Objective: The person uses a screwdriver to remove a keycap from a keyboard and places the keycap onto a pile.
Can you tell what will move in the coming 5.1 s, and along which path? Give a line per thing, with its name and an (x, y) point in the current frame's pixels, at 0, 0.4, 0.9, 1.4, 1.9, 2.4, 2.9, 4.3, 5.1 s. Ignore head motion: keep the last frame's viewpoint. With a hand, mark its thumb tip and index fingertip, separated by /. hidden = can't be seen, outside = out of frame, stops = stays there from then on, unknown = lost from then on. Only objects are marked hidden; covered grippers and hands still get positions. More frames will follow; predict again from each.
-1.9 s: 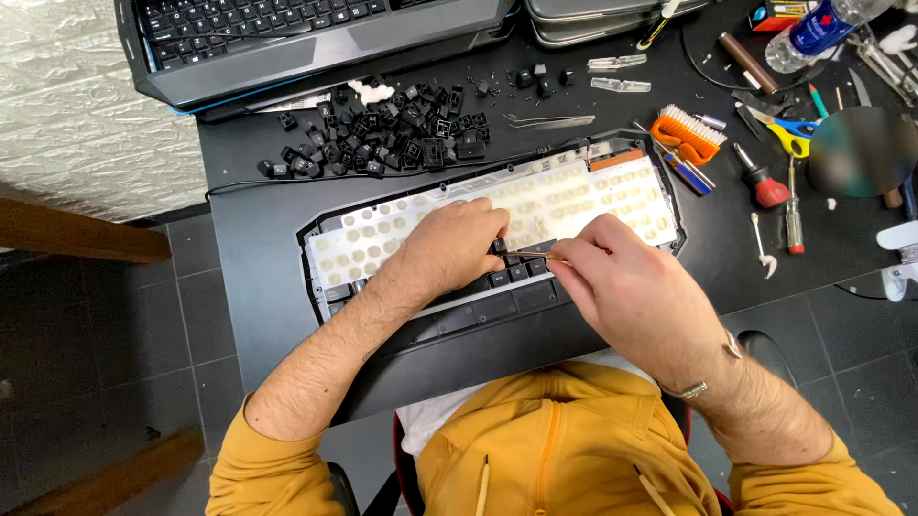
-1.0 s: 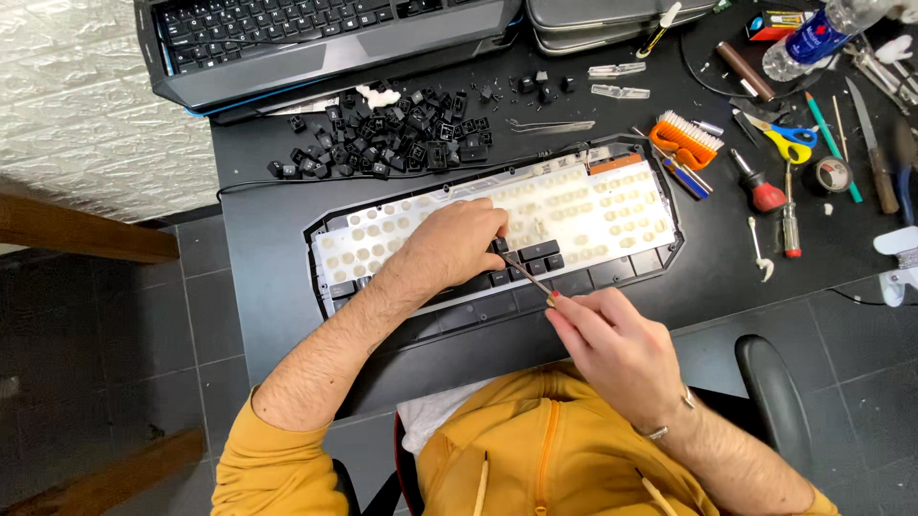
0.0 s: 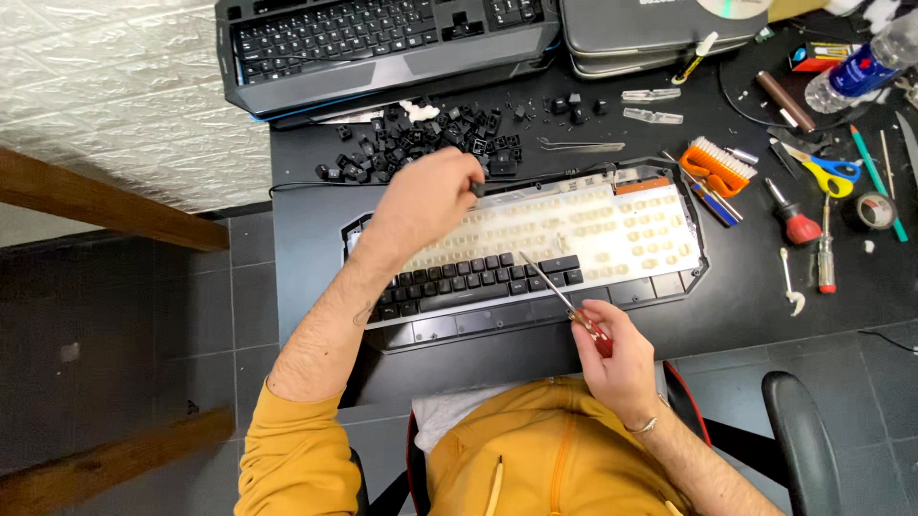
red-handled screwdriver: (579, 317) (585, 317) (602, 292) (580, 278) (567, 261) (548, 264) (535, 320) (547, 336) (556, 332)
black keycap: (478, 189) (426, 142) hidden hidden hidden hidden hidden hidden hidden
black keycap: (506, 259) (506, 259) (506, 259) (506, 259) (506, 259) (507, 260) (507, 257) (429, 149) hidden
left hand: (476, 205)/(482, 193) (414, 156)/(427, 141) (512, 267)/(512, 250) (513, 271)/(507, 252) (508, 278)/(502, 253) (507, 276)/(500, 253) (504, 269)/(501, 252) (428, 159)/(429, 149) (485, 265)/(479, 261)
right hand: (578, 327)/(584, 305) (585, 329)/(591, 305) (601, 304)/(608, 293) (586, 277)/(604, 262) (570, 254)/(583, 239) (539, 264)/(545, 251) (528, 346)/(532, 345) (546, 356)/(540, 340) (557, 347)/(559, 340)

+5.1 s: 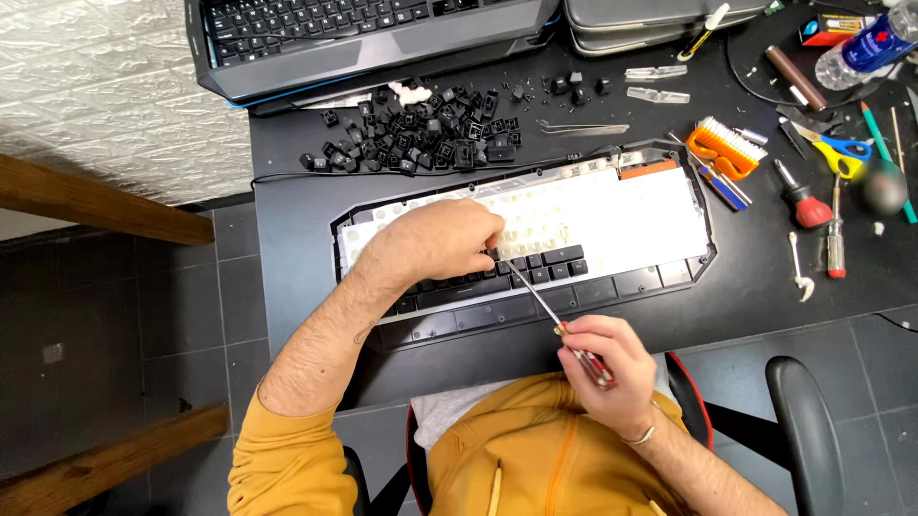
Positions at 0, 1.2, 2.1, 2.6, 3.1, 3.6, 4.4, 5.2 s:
red-handled screwdriver: (564, 331) (532, 251) (550, 328) (558, 325) (581, 312) (614, 290) (618, 288) (558, 259)
black keycap: (492, 254) (495, 254) (502, 256) (457, 178) hidden hidden hidden hidden
left hand: (487, 261)/(480, 256) (499, 268)/(485, 234) (482, 254)/(487, 254) (441, 183)/(452, 189) (438, 164)/(432, 162) (491, 304)/(486, 249) (494, 270)/(482, 241) (494, 269)/(486, 243)
right hand: (564, 346)/(567, 339) (512, 253)/(515, 246) (546, 342)/(557, 351) (561, 335)/(570, 336) (578, 321)/(589, 299) (608, 297)/(616, 274) (607, 291)/(631, 298) (556, 258)/(578, 235)

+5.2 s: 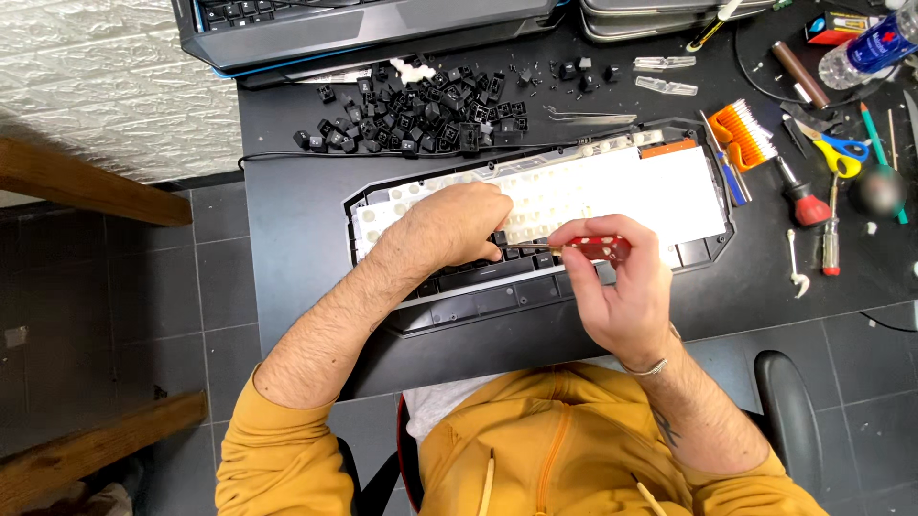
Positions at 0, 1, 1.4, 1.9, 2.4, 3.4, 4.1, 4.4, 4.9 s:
red-handled screwdriver: (571, 249) (558, 284) (548, 314) (562, 311) (562, 310) (585, 274) (525, 222) (542, 262) (537, 315)
black keycap: (498, 238) (501, 237) (505, 238) (509, 235) (416, 115) hidden hidden hidden hidden
left hand: (497, 258)/(489, 231) (496, 260)/(500, 231) (495, 255)/(500, 230) (494, 245)/(498, 228) (405, 123)/(417, 110) (492, 262)/(480, 235) (491, 263)/(481, 238) (490, 263)/(478, 234) (481, 251)/(479, 233)
right hand: (569, 248)/(593, 225) (544, 285)/(562, 279) (547, 330)/(550, 335) (562, 318)/(565, 306) (564, 315)/(568, 302) (584, 277)/(604, 274) (516, 215)/(526, 201) (533, 266)/(543, 262) (537, 336)/(538, 331)

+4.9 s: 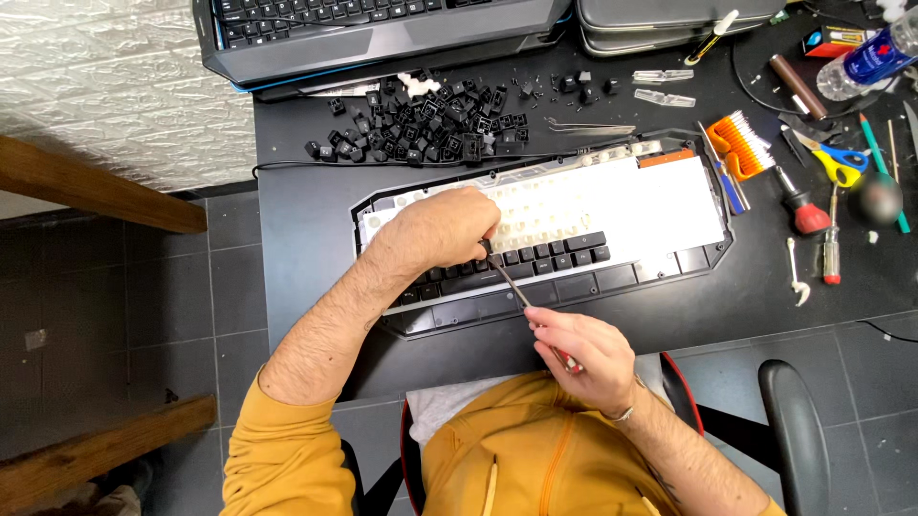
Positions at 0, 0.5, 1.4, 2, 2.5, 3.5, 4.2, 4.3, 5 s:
red-handled screwdriver: (535, 318) (551, 313) (564, 302) (552, 266) (533, 247) (506, 298) (531, 317) stops
black keycap: (471, 249) (471, 249) (471, 249) (471, 249) (472, 251) (469, 250) (458, 223) (441, 195) (413, 132)
left hand: (483, 257)/(482, 240) (477, 249)/(473, 239) (469, 250)/(468, 236) (477, 265)/(453, 242) (477, 261)/(456, 243) (464, 265)/(469, 242) (450, 236)/(447, 230) (434, 214)/(434, 207) (410, 138)/(417, 123)
right hand: (535, 339)/(536, 334) (552, 329)/(557, 310) (575, 314)/(571, 299) (572, 266)/(571, 255) (535, 237)/(541, 233) (505, 322)/(506, 310) (541, 336)/(533, 314) (542, 336)/(535, 315) (547, 334)/(540, 317)

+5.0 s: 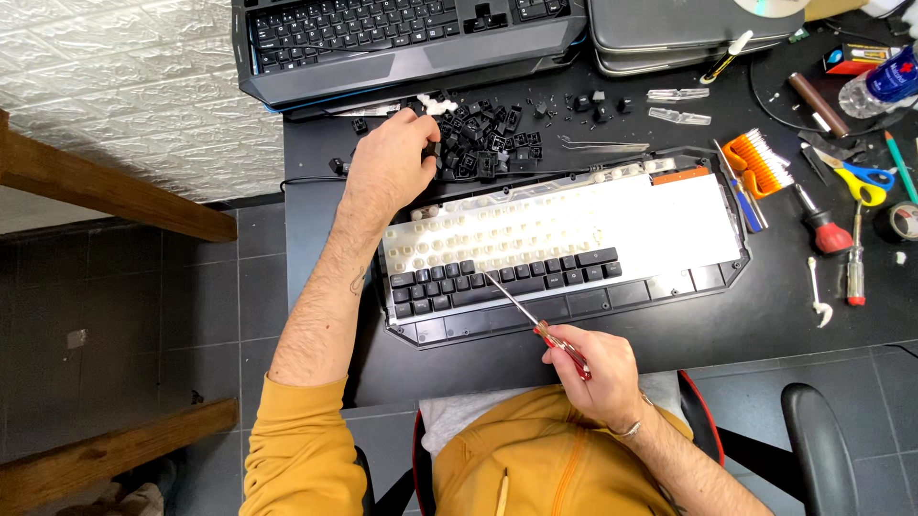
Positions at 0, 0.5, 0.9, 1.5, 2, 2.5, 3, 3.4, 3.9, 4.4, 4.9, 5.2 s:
red-handled screwdriver: (544, 331) (549, 327) (555, 306) (515, 269) (503, 290) (507, 337) (522, 332) (518, 334) (517, 334) (517, 332) (535, 320) (524, 299)
black keycap: (468, 267) (468, 267) (468, 267) (466, 264) (465, 265) (464, 265) (468, 264) (430, 188) (404, 139) hidden hidden hidden
left hand: (426, 156)/(433, 142) (451, 212)/(447, 201) (479, 288)/(459, 260) (478, 283)/(457, 251) (468, 285)/(456, 251) (460, 277)/(467, 260) (460, 273)/(469, 261) (430, 200)/(442, 203) (408, 142)/(402, 145) (391, 134)/(401, 126) (451, 287)/(450, 273) (466, 287)/(453, 251)
right hand: (556, 348)/(549, 331) (563, 344)/(557, 327) (562, 312)/(564, 304) (503, 266)/(507, 264) (491, 294)/(487, 286) (514, 362)/(505, 344) (527, 359)/(525, 333) (523, 363)/(520, 344) (523, 362)/(518, 343) (524, 359)/(519, 340) (544, 336)/(536, 316) (534, 301)/(522, 289)

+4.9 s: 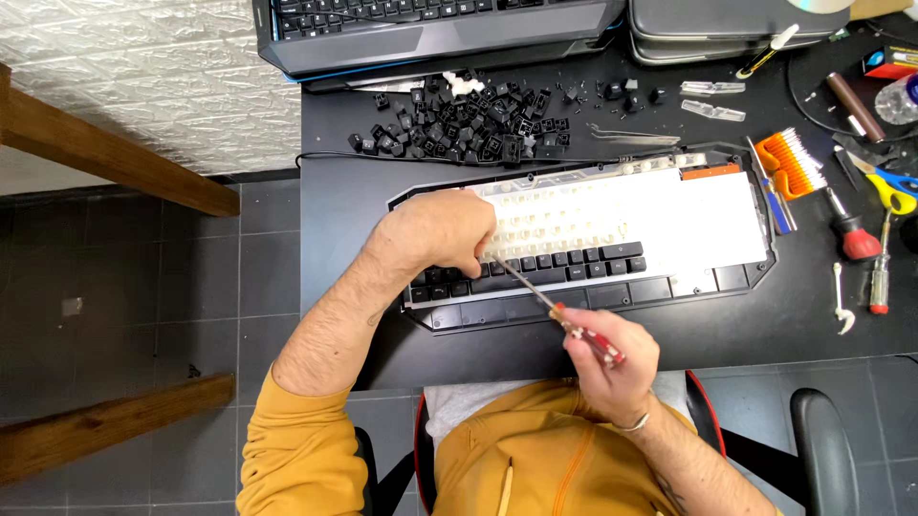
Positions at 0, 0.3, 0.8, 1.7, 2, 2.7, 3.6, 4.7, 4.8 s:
red-handled screwdriver: (561, 314) (552, 291) (545, 269) (518, 314) (522, 330) (543, 326) (543, 326) (517, 268) (512, 262)
black keycap: (474, 256) (473, 256) (472, 256) (474, 260) (474, 259) (459, 171) hidden hidden hidden
left hand: (472, 276)/(471, 261) (484, 276)/(471, 238) (480, 275)/(449, 257) (479, 275)/(479, 252) (474, 272)/(480, 251) (463, 183)/(469, 170) (456, 262)/(451, 244) (455, 273)/(453, 250) (454, 271)/(453, 250)
right hand: (570, 331)/(562, 309) (564, 294)/(551, 282) (542, 258)/(536, 256) (519, 342)/(510, 322) (530, 357)/(522, 345) (548, 347)/(546, 330) (549, 344)/(559, 333) (513, 264)/(516, 259) (509, 260)/(511, 257)

